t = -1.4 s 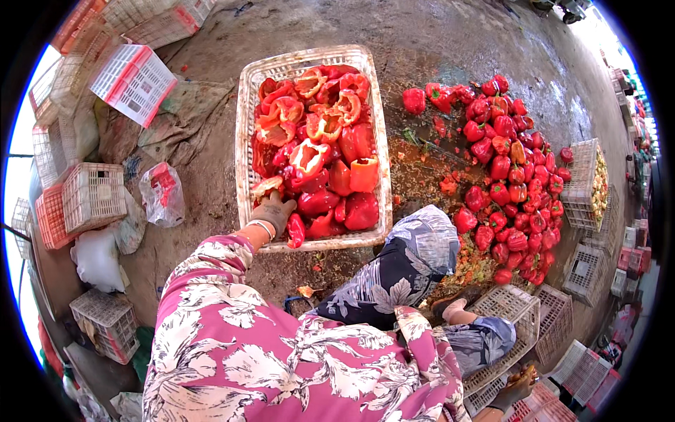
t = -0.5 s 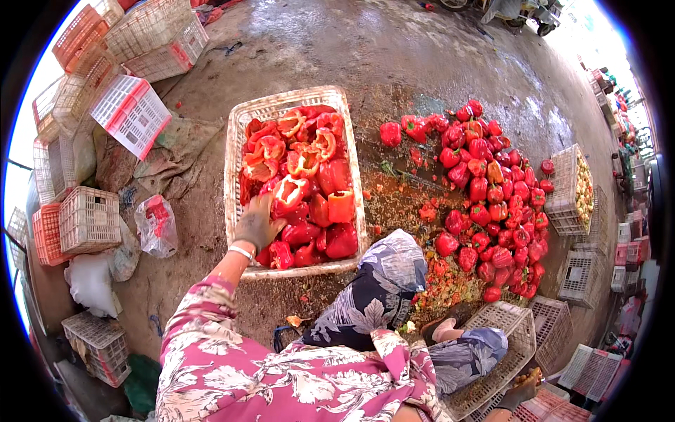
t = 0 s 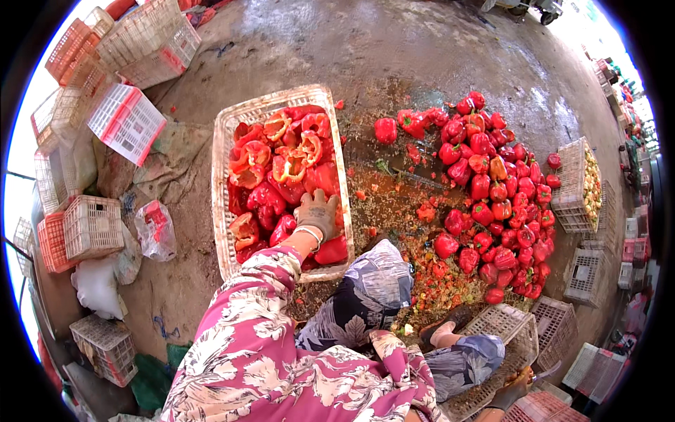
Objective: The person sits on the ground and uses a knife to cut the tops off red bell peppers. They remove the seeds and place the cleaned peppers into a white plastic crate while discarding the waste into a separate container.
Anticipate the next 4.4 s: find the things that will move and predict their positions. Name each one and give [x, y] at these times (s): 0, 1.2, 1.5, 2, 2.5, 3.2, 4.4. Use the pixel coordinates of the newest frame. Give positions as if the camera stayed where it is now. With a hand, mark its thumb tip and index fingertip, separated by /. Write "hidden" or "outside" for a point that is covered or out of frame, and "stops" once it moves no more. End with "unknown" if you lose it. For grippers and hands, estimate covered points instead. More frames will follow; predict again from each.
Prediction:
left hand: [338, 230]/[332, 200] [323, 155]/[318, 139] [324, 153]/[319, 139] [262, 159]/[255, 138] [260, 149]/[255, 124] [324, 176]/[313, 156] [281, 179]/[266, 162]
right hand: [531, 369]/[528, 371] [481, 288]/[480, 293] [483, 286]/[482, 292] [513, 285]/[511, 291] [547, 299]/[547, 302] [528, 312]/[532, 310] [541, 319]/[538, 323]

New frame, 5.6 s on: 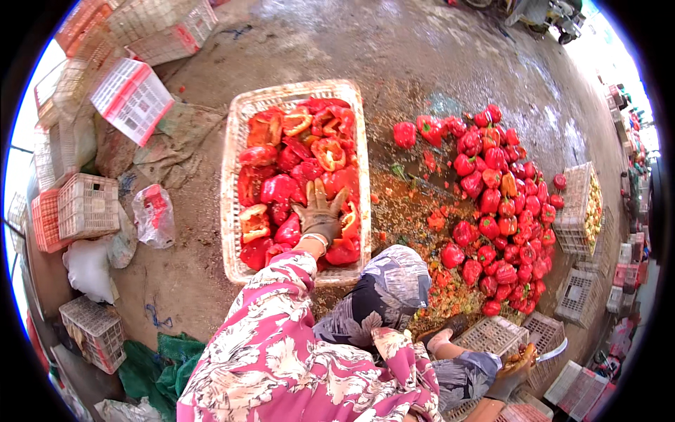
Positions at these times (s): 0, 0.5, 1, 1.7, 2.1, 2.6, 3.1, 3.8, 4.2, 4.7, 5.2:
curved knife: [546, 354] [548, 373] [552, 363] [547, 348] [539, 334] [529, 332] [528, 331] [506, 310] [491, 317] [528, 321] [517, 316]
red bell pepper: [464, 233] [464, 233] [464, 233] [464, 233] [464, 233] [464, 233] [472, 232] [530, 300] [530, 278] [516, 324] [506, 319]
left hand: [343, 216]/[342, 190] [292, 218]/[265, 198] [282, 207]/[269, 194] [279, 165]/[265, 151] [337, 115]/[329, 111] [451, 236]/[462, 229] [470, 242]/[470, 225] [530, 320]/[535, 278] [532, 293]/[533, 262] [516, 341]/[520, 312] [507, 323]/[509, 307]
right hand: [531, 348]/[529, 349] [535, 343]/[533, 343] [533, 355]/[531, 354] [529, 342]/[530, 341] [527, 328]/[523, 329] [517, 331]/[513, 328] [516, 330]/[511, 327] [490, 321]/[498, 315] [477, 328]/[486, 320] [512, 332]/[526, 325] [505, 329]/[524, 319]

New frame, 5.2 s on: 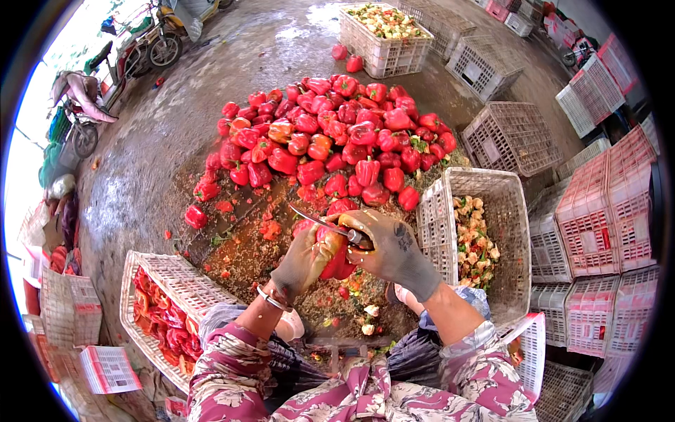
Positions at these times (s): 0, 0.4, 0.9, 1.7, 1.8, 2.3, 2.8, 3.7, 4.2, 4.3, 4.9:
curved knife: [333, 227] [335, 225] [346, 208] [348, 206] [349, 205] [434, 160] [483, 168] [414, 142] [433, 162] [430, 166] [461, 193]
red bell pepper: [332, 243] [337, 242] [340, 251] [337, 246] [338, 244] [330, 238] [162, 311] hidden hidden hidden hidden
left hand: [336, 245]/[337, 221] [349, 250]/[347, 230] [349, 256]/[350, 227] [346, 250]/[344, 238] [347, 248]/[345, 237] [338, 230]/[337, 217] [158, 302]/[151, 296] [233, 334]/[223, 329] [194, 319]/[192, 315] [184, 292]/[178, 281] [307, 245]/[316, 223]
right hand: [348, 249]/[346, 216] [346, 245]/[347, 217] [350, 242]/[354, 215] [358, 240]/[359, 211] [357, 239]/[360, 209] [409, 185]/[412, 175] [479, 169]/[479, 160] [401, 179]/[402, 169] [412, 190]/[411, 184] [411, 194]/[409, 187] [425, 224]/[424, 211]

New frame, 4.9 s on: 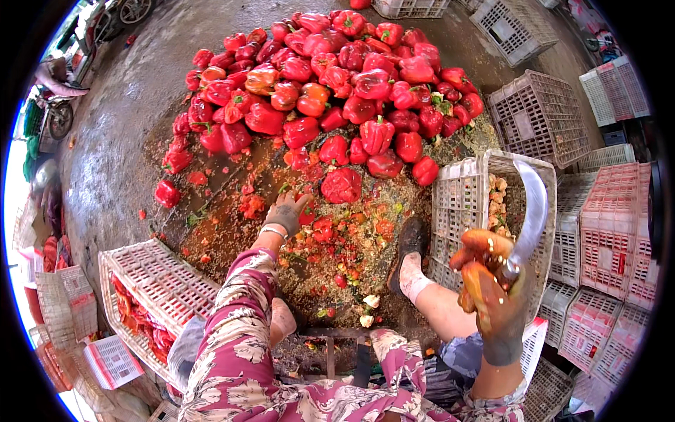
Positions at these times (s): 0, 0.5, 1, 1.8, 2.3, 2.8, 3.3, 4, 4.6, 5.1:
curved knife: [529, 227] [401, 213] [352, 258] [360, 250] [376, 234] [411, 214] [317, 271] [370, 204] [510, 156] [560, 149]
red bell pepper: [303, 216] [313, 183] [260, 266] [328, 312] [324, 315] [308, 292] [329, 310] [353, 306] [254, 318] [97, 356]
left hand: [296, 223]/[307, 195] [332, 200]/[301, 165] [301, 277]/[231, 220] [346, 319]/[330, 277] [300, 284]/[299, 259] [234, 242]/[257, 229] [325, 265]/[329, 249] [348, 266]/[345, 251] [173, 261]/[230, 228] [97, 349]/[92, 351]
right hand: [471, 263]/[469, 237] [391, 261]/[396, 238] [353, 290]/[360, 270] [363, 306]/[372, 271] [367, 299]/[371, 270] [370, 283]/[369, 261] [346, 289]/[346, 242] [365, 260]/[373, 223] [465, 203]/[475, 184] [532, 172]/[528, 158]

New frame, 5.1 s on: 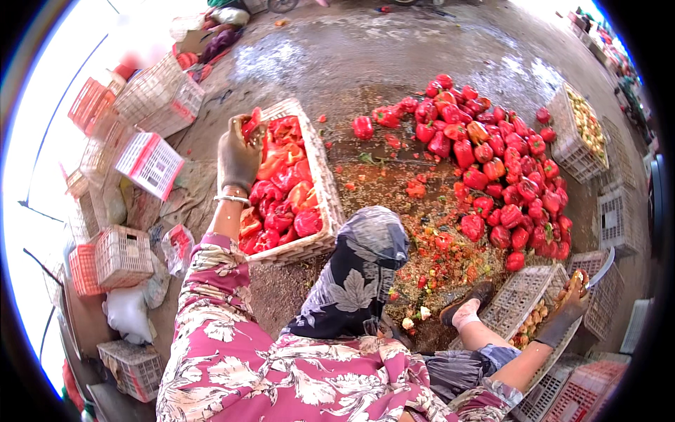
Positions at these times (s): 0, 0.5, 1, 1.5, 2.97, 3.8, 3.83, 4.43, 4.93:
curved knife: [597, 274] [586, 247] [579, 218] [582, 252] [545, 237] [519, 232] [520, 232] [514, 236] [521, 222]
red bell pepper: [472, 227] [472, 227] [472, 227] [472, 227] [501, 226] [502, 238] [502, 238] [497, 225] [499, 234]
left hand: [262, 125]/[249, 120] [298, 205]/[292, 186] [302, 201]/[285, 180] [284, 186]/[276, 176] [490, 228]/[504, 209] [498, 246]/[511, 229] [499, 246]/[511, 229] [497, 234]/[506, 215] [502, 234]/[510, 227]
right hand: [578, 278]/[580, 272] [563, 252]/[566, 245] [551, 226]/[554, 219] [557, 250]/[558, 246] [527, 260]/[535, 248] [505, 251]/[521, 240] [506, 251]/[521, 240] [505, 245]/[526, 222] [504, 248]/[515, 238]

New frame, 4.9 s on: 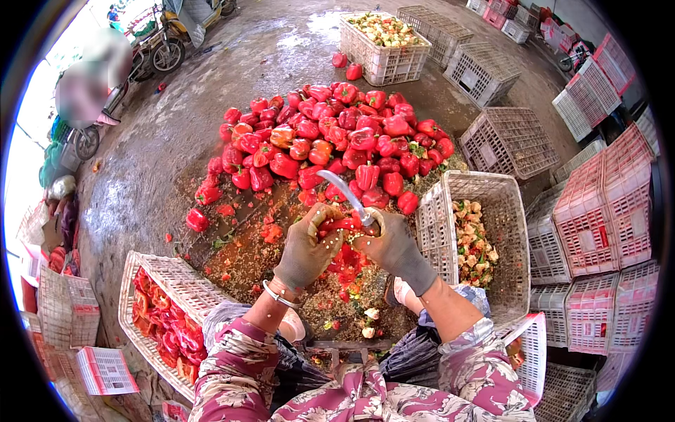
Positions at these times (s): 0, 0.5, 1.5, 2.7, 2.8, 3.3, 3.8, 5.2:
curved knife: [352, 200] [397, 177] [447, 147] [447, 165] [460, 165] [484, 187] [487, 204] [367, 212]
red bell pepper: [340, 232] [348, 232] [105, 294] hidden hidden hidden hidden hidden
red bell pepper: [367, 176] [367, 176] [367, 176] [367, 176] [367, 176] [367, 176] [367, 174] [335, 227]
left hand: [339, 233]/[341, 220] [342, 229]/[342, 217] [113, 294]/[105, 291] [189, 312]/[182, 302] [170, 305]/[167, 303] [315, 194]/[309, 175] [368, 188]/[355, 172] [345, 239]/[332, 208]
right hand: [355, 240]/[360, 219] [365, 216]/[369, 205] [438, 181]/[436, 167] [428, 198]/[428, 188] [439, 199]/[438, 191] [452, 216]/[448, 205] [447, 232]/[447, 223] [364, 250]/[366, 210]

